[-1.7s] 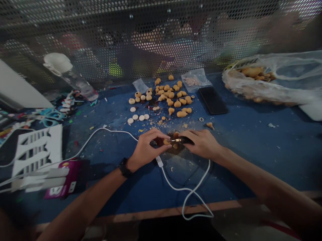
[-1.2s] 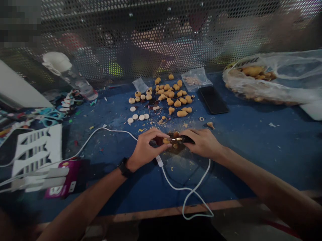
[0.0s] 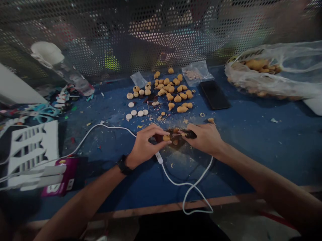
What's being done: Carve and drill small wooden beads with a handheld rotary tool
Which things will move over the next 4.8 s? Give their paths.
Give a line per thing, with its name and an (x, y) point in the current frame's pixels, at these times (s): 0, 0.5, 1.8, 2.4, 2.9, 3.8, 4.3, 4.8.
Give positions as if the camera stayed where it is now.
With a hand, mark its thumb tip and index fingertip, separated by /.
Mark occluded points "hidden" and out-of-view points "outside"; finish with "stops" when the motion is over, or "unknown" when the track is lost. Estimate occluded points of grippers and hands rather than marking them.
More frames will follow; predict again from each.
black corded rotary tool: (191, 135) (189, 135) (188, 138) (192, 139) (193, 140) stops
small tan gourd-shaped wooden bead: (167, 138) (164, 133) (162, 130) (165, 133) stops
left hand: (172, 142)/(169, 136) (168, 136)/(169, 130) (164, 132)/(168, 128) (169, 135)/(166, 130) (169, 136)/(167, 133) stops
right hand: (181, 132)/(189, 135) (184, 137)/(176, 127) (181, 141)/(174, 130) (185, 141)/(178, 131) (185, 142)/(178, 132) (185, 143)/(177, 136) stops

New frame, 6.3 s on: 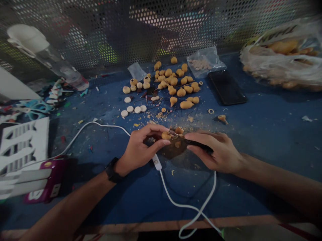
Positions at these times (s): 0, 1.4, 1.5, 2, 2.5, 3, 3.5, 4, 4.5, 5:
black corded rotary tool: (199, 145) (198, 145) (198, 145) (198, 145) (199, 145) (198, 145) (198, 145) (198, 146) (198, 146) (199, 151)
right hand: (190, 146)/(183, 141) (189, 145)/(180, 140) (189, 145)/(182, 141) (189, 146)/(181, 141) (189, 146)/(180, 140) (189, 145)/(181, 140) (189, 146)/(181, 141) (189, 147)/(182, 141) (188, 147)/(181, 141) (189, 152)/(181, 148)

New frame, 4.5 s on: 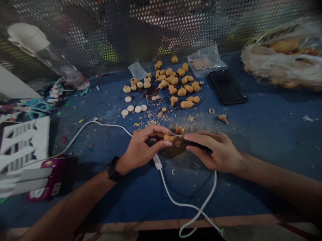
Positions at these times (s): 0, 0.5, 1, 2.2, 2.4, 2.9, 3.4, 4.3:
right hand: (189, 146)/(182, 141) (189, 152)/(182, 147) (190, 144)/(187, 132) (189, 146)/(185, 135) stops

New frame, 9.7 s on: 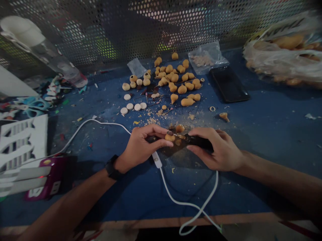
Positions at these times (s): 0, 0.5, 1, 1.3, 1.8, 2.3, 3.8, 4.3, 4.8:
black corded rotary tool: (200, 142) (200, 142) (201, 141) (200, 143) (201, 141) (194, 161) (174, 184) (192, 167) (207, 136)
small tan gourd-shaped wooden bead: (170, 137) (170, 137) (167, 134) (166, 132) (168, 135) (168, 130) (163, 124) (161, 127) (165, 131)
left hand: (177, 144)/(168, 137) (177, 144)/(167, 137) (173, 141)/(166, 133) (171, 137)/(165, 130) (173, 141)/(166, 133) (172, 137)/(165, 129) (169, 129)/(163, 123) (169, 135)/(158, 129) (169, 136)/(163, 131)
right hand: (189, 146)/(185, 135) (190, 145)/(186, 136) (190, 145)/(187, 135) (189, 146)/(186, 137) (191, 143)/(188, 133) (184, 169)/(179, 158) (167, 188)/(163, 176) (185, 171)/(174, 160) (194, 139)/(190, 131)

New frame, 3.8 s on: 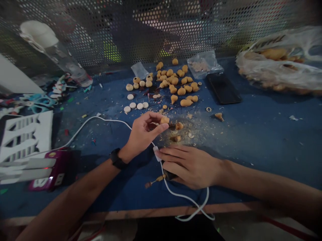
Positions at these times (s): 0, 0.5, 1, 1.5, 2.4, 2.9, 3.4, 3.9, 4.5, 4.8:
black corded rotary tool: (174, 174) (190, 157) (204, 131) (200, 133) (198, 133) (196, 135) stops
small tan gourd-shaped wooden bead: (164, 120) (163, 123) (166, 127) (167, 131) (161, 127) (150, 122) (146, 129) (156, 130) (167, 130) (167, 132)
left hand: (170, 125)/(164, 120) (170, 130)/(159, 125) (170, 132)/(164, 127) (168, 134)/(166, 134) (167, 128)/(171, 127) (152, 110)/(154, 126) (165, 122)/(143, 135) (157, 116)/(159, 128) (171, 135)/(170, 127) (166, 133)/(172, 127)
right hand: (167, 177)/(163, 168) (183, 162)/(174, 152) (192, 134)/(188, 126) (189, 135)/(186, 129) (188, 136)/(185, 129) (187, 138)/(184, 131) (187, 138)/(184, 130) (186, 138)/(183, 131) stops

